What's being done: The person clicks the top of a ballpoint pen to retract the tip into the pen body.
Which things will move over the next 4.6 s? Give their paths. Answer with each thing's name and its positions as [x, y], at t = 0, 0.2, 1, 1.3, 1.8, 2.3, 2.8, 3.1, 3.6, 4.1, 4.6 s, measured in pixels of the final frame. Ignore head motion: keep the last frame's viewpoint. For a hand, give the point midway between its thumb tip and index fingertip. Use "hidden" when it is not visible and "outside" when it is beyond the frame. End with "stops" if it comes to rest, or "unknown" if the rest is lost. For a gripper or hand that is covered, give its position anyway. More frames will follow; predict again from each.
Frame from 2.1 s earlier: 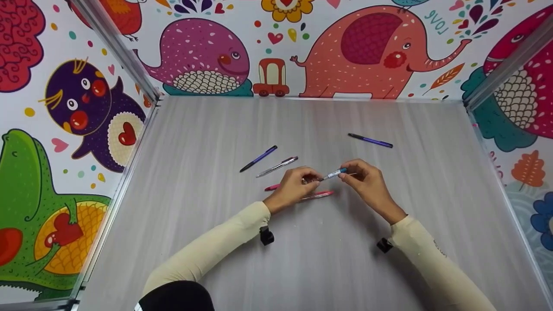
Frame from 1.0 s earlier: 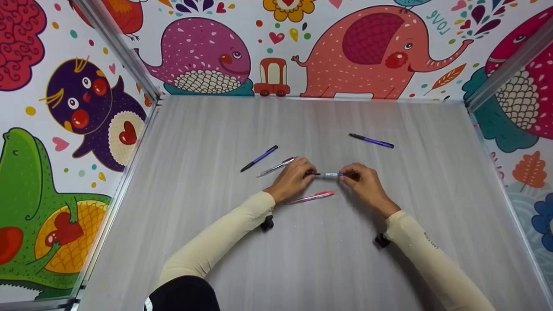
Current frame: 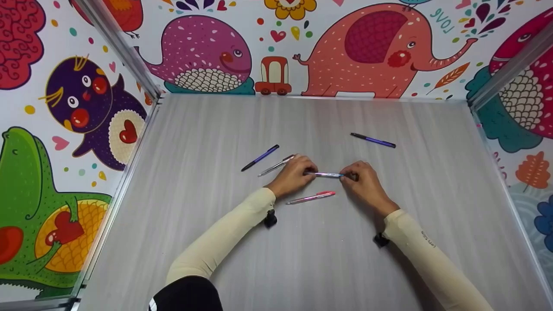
purple pen with black grip: [373, 140] [373, 140] [373, 140] [373, 140] [373, 140] [373, 140] [375, 140] [377, 141] [374, 141] [363, 132] [363, 135]
clear pen with pink top: [311, 198] [311, 198] [311, 198] [311, 198] [311, 198] [311, 198] [311, 198] [315, 201] [315, 206] stops
left hand: [316, 178] [317, 177] [336, 167] [341, 164] [348, 160] [352, 156] [359, 150] [362, 150] [364, 150] [361, 145] [357, 143]
right hand: [341, 182] [341, 181] [361, 169] [369, 165] [382, 160] [388, 157] [392, 155] [391, 153] [388, 153] stops

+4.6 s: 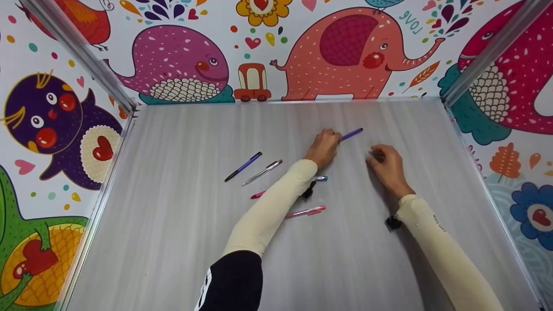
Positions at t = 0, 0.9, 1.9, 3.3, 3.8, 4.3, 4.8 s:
purple pen with black grip: [344, 137] [343, 149] [334, 164] [320, 183] stops
left hand: [339, 145] [332, 160] [322, 182] [322, 201] stops
right hand: [370, 157] [365, 155] [346, 158] [319, 173] [318, 172] stops

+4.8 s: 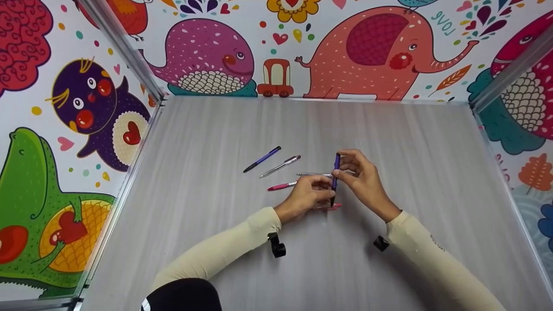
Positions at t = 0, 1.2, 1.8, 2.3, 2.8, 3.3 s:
purple pen with black grip: [335, 179] [331, 167] stops
left hand: [336, 195] [319, 175] stops
right hand: [334, 167] [345, 167] [343, 171] [346, 172] stops

